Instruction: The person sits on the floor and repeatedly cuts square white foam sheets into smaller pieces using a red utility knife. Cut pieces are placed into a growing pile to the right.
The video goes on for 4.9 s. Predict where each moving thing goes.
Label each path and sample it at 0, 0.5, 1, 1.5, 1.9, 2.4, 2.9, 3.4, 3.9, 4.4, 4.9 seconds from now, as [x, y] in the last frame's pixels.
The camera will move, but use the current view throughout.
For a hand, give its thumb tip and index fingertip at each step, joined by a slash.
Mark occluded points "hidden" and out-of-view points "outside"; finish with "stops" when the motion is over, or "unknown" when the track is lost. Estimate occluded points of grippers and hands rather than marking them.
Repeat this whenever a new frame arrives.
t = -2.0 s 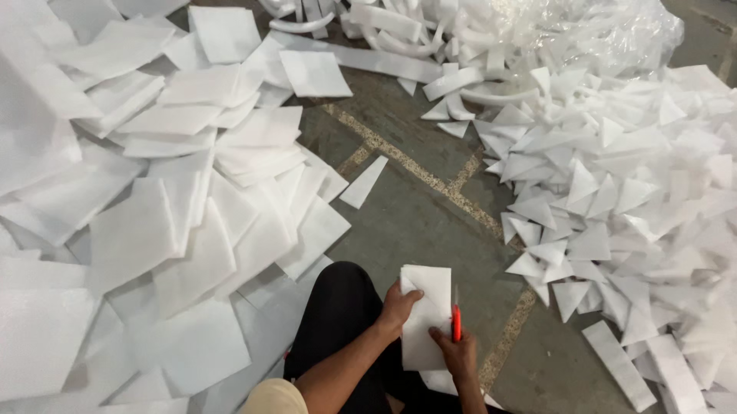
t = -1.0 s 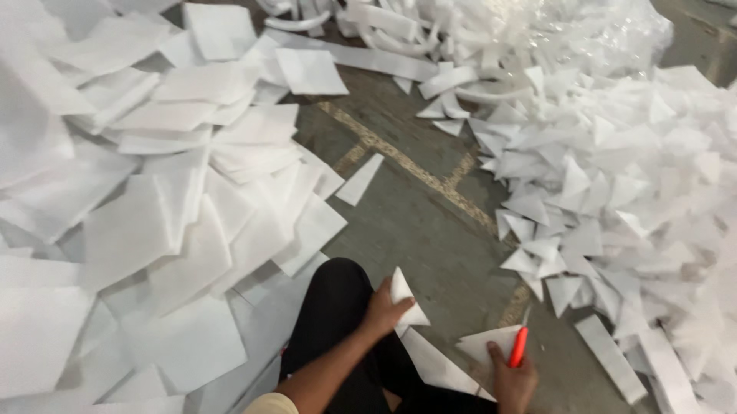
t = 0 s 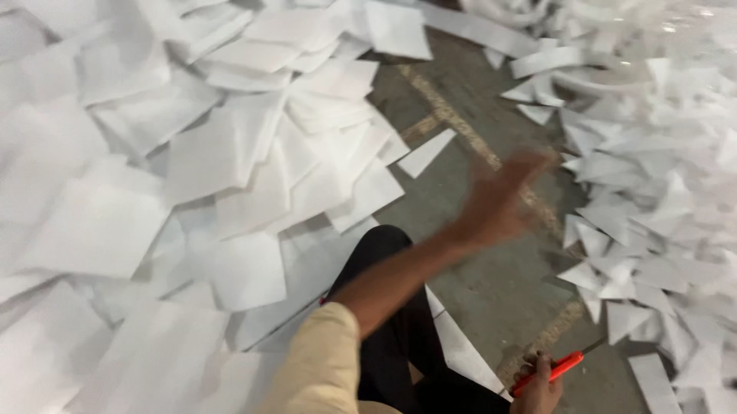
red utility knife: [561, 369] [526, 352] [517, 342] [510, 325] [482, 302] [479, 228] [476, 244] [459, 315] [480, 236] [473, 258] [463, 305]
square white foam sheet: [204, 155] [187, 174] [232, 187] [472, 234] [468, 246] [469, 247] [469, 244] [466, 246] [469, 248] stops
left hand: [537, 211]/[548, 159] [230, 211]/[209, 169] [254, 181]/[264, 158] [463, 281]/[489, 269] [442, 270]/[457, 237] [444, 278]/[459, 238] [444, 276]/[460, 237] [448, 270]/[449, 262] [446, 278]/[460, 239] [448, 278]/[460, 240] [454, 281]/[456, 250]
right hand: [545, 357]/[541, 357] [504, 335]/[504, 336] [498, 341]/[500, 339] [496, 338]/[508, 327] [471, 321]/[492, 302] [472, 248]/[484, 226] [472, 260]/[478, 242] [453, 338]/[465, 313] [472, 254]/[483, 234] [469, 272]/[476, 251] [455, 329]/[470, 306]

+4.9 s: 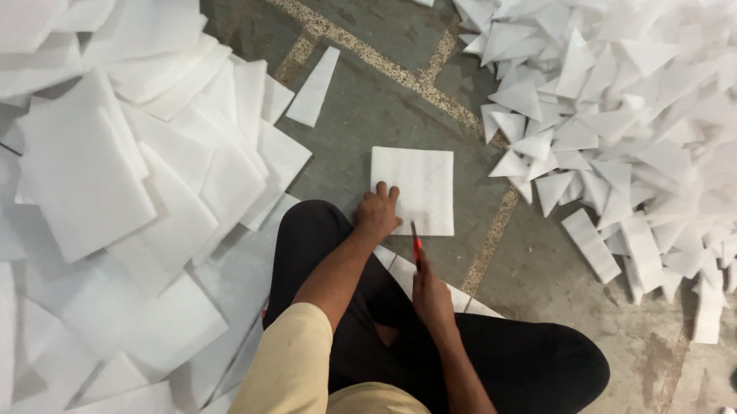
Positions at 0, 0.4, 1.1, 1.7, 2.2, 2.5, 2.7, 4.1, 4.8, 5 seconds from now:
red utility knife: [418, 250] [418, 178] [420, 288] [417, 193] [418, 235] [442, 267] [473, 225] [442, 277] [460, 275] [523, 260]
square white foam sheet: [412, 191] [411, 193] [414, 199] [410, 196] [412, 197] [418, 202] [433, 202] [420, 281] [439, 279] [466, 254]
left hand: [401, 222]/[394, 187] [399, 224]/[395, 177] [400, 221]/[394, 194] [393, 210]/[400, 182] [395, 214]/[401, 183] [396, 216]/[409, 193] [402, 209]/[406, 181] [418, 285]/[421, 261] [437, 296]/[437, 256] [462, 267]/[481, 247]
right hand: [417, 277]/[425, 248] [416, 200]/[422, 176] [423, 314]/[427, 283] [416, 214]/[421, 190] [415, 255]/[420, 228] [440, 290]/[448, 270] [463, 242]/[469, 232] [427, 289]/[445, 266] [458, 280]/[470, 263] [512, 264]/[502, 263]

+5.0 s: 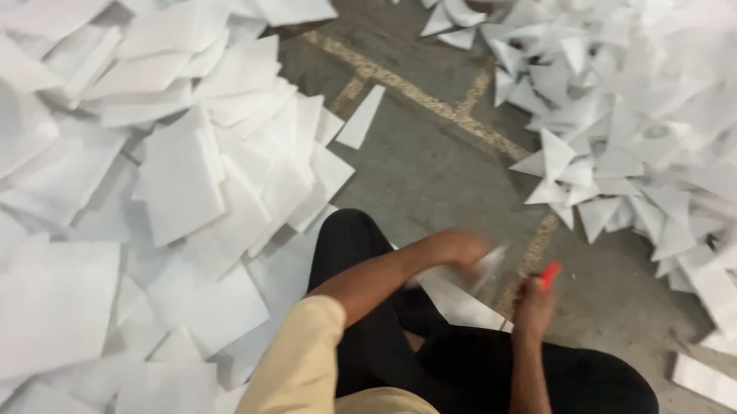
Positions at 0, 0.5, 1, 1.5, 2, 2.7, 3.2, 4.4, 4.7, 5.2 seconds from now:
red utility knife: [549, 276] [513, 276] [511, 268] [481, 256] [442, 190] [437, 227] [485, 301] [434, 171] [437, 243] [441, 232]
square white foam sheet: [324, 182] [324, 180] [439, 150] [442, 197] [434, 203] [433, 200] [475, 224] [433, 209] [432, 207] [437, 204]
left hand: [481, 276]/[503, 259] [346, 181]/[336, 147] [420, 173]/[413, 150] [429, 223]/[423, 182] [411, 225]/[422, 183] [415, 228]/[424, 183] [460, 233]/[459, 233] [415, 235]/[415, 190] [417, 234]/[415, 189] [423, 234]/[418, 196]
right hand: [537, 279]/[528, 280] [500, 277]/[503, 277] [496, 275]/[504, 269] [473, 272]/[488, 254] [439, 214]/[445, 187] [437, 251]/[438, 225] [481, 326]/[491, 297] [433, 187]/[437, 166] [438, 263]/[439, 241] [440, 256]/[449, 234]

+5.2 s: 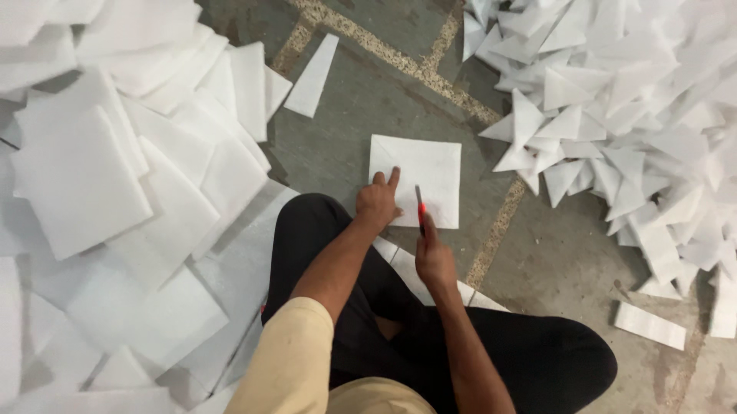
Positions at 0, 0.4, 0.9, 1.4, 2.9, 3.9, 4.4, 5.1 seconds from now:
red utility knife: [421, 214] [416, 166] [422, 276] [422, 217] [484, 221] [442, 283] [472, 271] [527, 270]
square white foam sheet: [415, 182] [411, 184] [416, 186] [415, 191] [433, 219] [417, 246] [424, 270] hidden
left hand: [401, 215]/[392, 173] [399, 216]/[393, 168] [400, 212]/[394, 174] [400, 217]/[404, 176] [419, 199]/[402, 177] [414, 222]/[409, 202] [412, 260]/[401, 240] [644, 227]/[701, 155]
right hand: [422, 241]/[430, 216] [413, 188]/[420, 162] [425, 303]/[428, 274] [420, 239]/[428, 213] [461, 223]/[458, 225] [423, 285]/[439, 269] [454, 286]/[472, 271] [533, 264]/[510, 256]

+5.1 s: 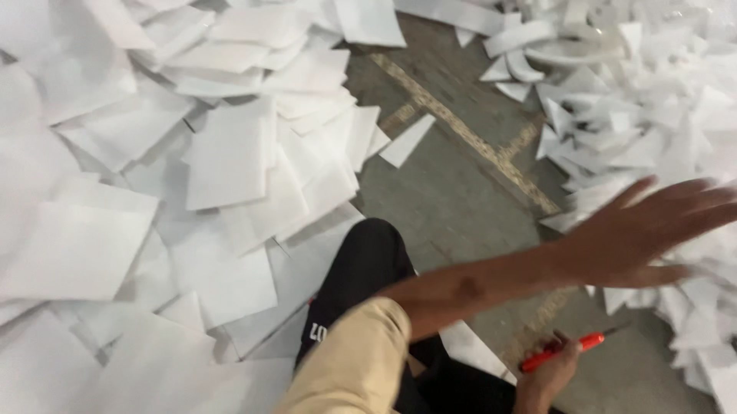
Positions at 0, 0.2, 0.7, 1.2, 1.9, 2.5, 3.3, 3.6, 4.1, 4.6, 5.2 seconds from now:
red utility knife: [570, 348] [561, 334] [535, 322] [616, 351] [624, 358] [518, 302] [483, 201] [477, 228] [464, 300] [485, 213] [469, 263]
square white foam sheet: [321, 192] [321, 192] [346, 156] [525, 337] [517, 347] [474, 239] [474, 244] [475, 242] [470, 236] [473, 245] [471, 244]
left hand: [670, 279]/[705, 205] [582, 219]/[606, 171] [354, 195]/[358, 177] [490, 325]/[505, 332] [515, 297]/[519, 305] [445, 245]/[466, 218] [449, 256]/[461, 214] [450, 253]/[462, 214] [455, 250]/[454, 246] [450, 261]/[463, 217] [450, 259]/[463, 217]
right hand: [577, 343]/[554, 330] [559, 327]/[545, 320] [511, 325]/[512, 319] [587, 340]/[584, 333] [600, 349]/[590, 341] [503, 310]/[513, 301] [478, 219]/[486, 198] [474, 246]/[480, 224] [459, 324]/[473, 299] [478, 231]/[488, 210] [466, 280]/[471, 259]

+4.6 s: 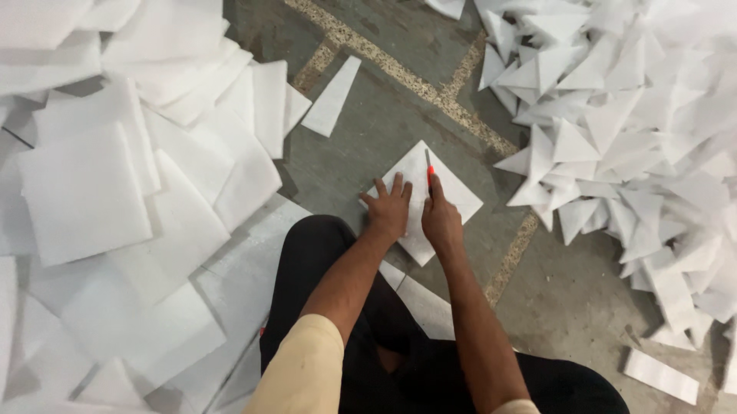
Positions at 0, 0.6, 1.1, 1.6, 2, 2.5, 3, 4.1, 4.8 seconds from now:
red utility knife: [432, 177] [425, 237] [429, 237] [426, 180] [424, 291] [433, 214] [429, 181] [503, 245] [473, 251]
square white foam sheet: [421, 202] [419, 202] [425, 198] [422, 200] [421, 196] [424, 202] [424, 199] [456, 237] [441, 248]
left hand: [404, 235]/[407, 181] [403, 233]/[408, 182] [410, 228]/[406, 183] [408, 228]/[406, 182] [408, 221]/[403, 189] [409, 227]/[413, 185] [408, 220]/[412, 185] [441, 224]/[436, 203] [439, 229]/[438, 211]
right hand: [428, 198]/[435, 172] [426, 257]/[427, 232] [427, 264]/[436, 237] [423, 201]/[429, 177] [426, 318]/[430, 286] [430, 237]/[439, 210] [427, 201]/[432, 177] [485, 253]/[481, 256] [448, 261]/[448, 260]

